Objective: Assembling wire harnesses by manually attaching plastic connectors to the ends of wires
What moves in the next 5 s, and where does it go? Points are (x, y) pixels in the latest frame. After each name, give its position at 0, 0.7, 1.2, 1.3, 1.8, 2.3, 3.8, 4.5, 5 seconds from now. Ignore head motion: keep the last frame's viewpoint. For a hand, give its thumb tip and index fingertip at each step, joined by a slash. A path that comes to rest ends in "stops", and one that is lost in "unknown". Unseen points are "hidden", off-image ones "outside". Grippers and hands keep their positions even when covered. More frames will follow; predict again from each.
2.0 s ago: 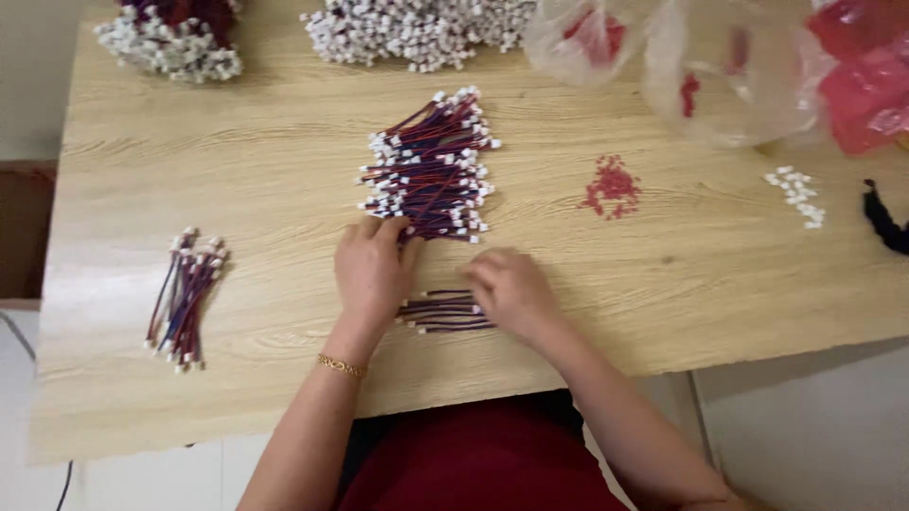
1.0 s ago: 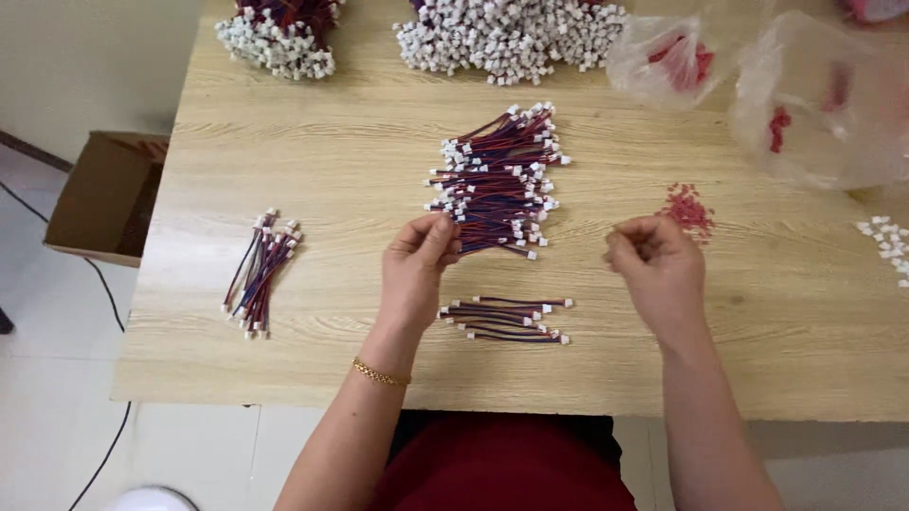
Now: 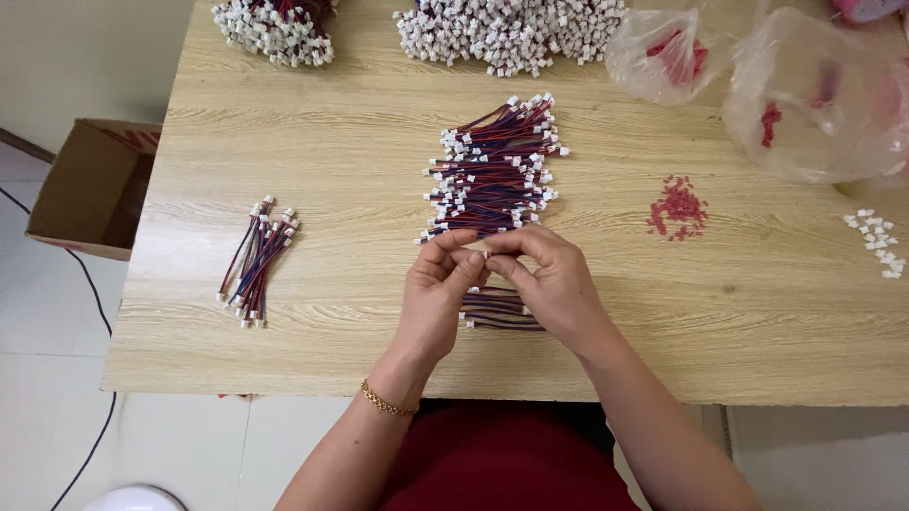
red and blue wire with white connectors: (520, 253) (520, 265) (520, 280) (516, 285) (504, 284) stops
red and blue wire with white connectors: hidden hidden hidden hidden hidden (481, 170) (496, 199) (515, 227) (515, 232)
left hand: (477, 253)/(472, 233) (483, 263)/(479, 236) (490, 283)/(494, 259) (480, 280)/(484, 265) (426, 207)/(422, 193) (431, 185)/(430, 178) (462, 213)/(465, 201) (481, 230)/(473, 206) (477, 233)/(474, 213)
right hand: (486, 258)/(482, 245) (493, 271)/(494, 262) (506, 281)/(500, 271) (560, 260)/(551, 249) (653, 234)/(663, 233) (656, 240)/(660, 237) (513, 228)/(517, 207) (491, 238)/(488, 229) (483, 240)/(487, 227)

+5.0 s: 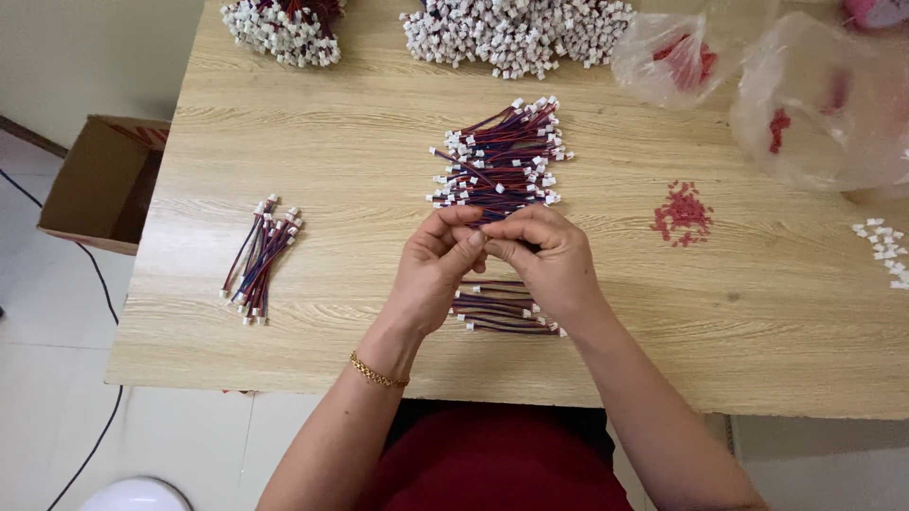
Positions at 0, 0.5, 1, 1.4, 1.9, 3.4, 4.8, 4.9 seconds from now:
red and blue wire with white connectors: (517, 234) (520, 242) (515, 254) (512, 281) (512, 281) (512, 281) hidden hidden
red and blue wire with white connectors: (467, 169) (467, 169) (467, 169) (472, 166) (481, 130) (516, 261) stops
left hand: (478, 235)/(475, 214) (482, 239)/(476, 220) (487, 257)/(486, 235) (437, 160)/(442, 147) (427, 158)/(431, 152) (473, 260)/(474, 250) (470, 255)/(470, 240) (470, 252)/(462, 232)
right hand: (483, 241)/(488, 229) (486, 247)/(493, 239) (497, 264)/(489, 249) (572, 243)/(558, 226) (649, 239)/(655, 232) (622, 243)/(628, 243) (497, 266)/(496, 255) (497, 264)/(500, 240)

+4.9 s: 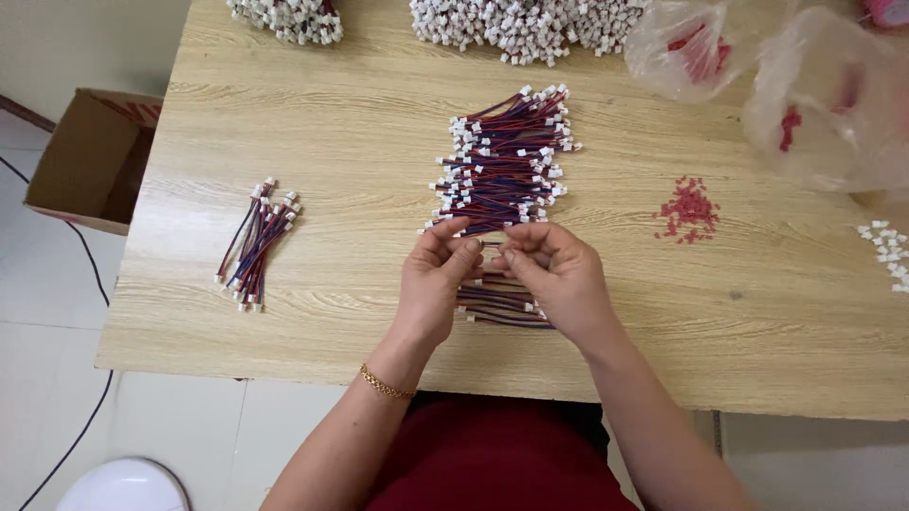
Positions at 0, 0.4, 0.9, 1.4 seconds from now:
right hand: (503, 256)/(507, 232) (511, 250)/(507, 236) (498, 248)/(495, 236) (493, 257)/(496, 246)

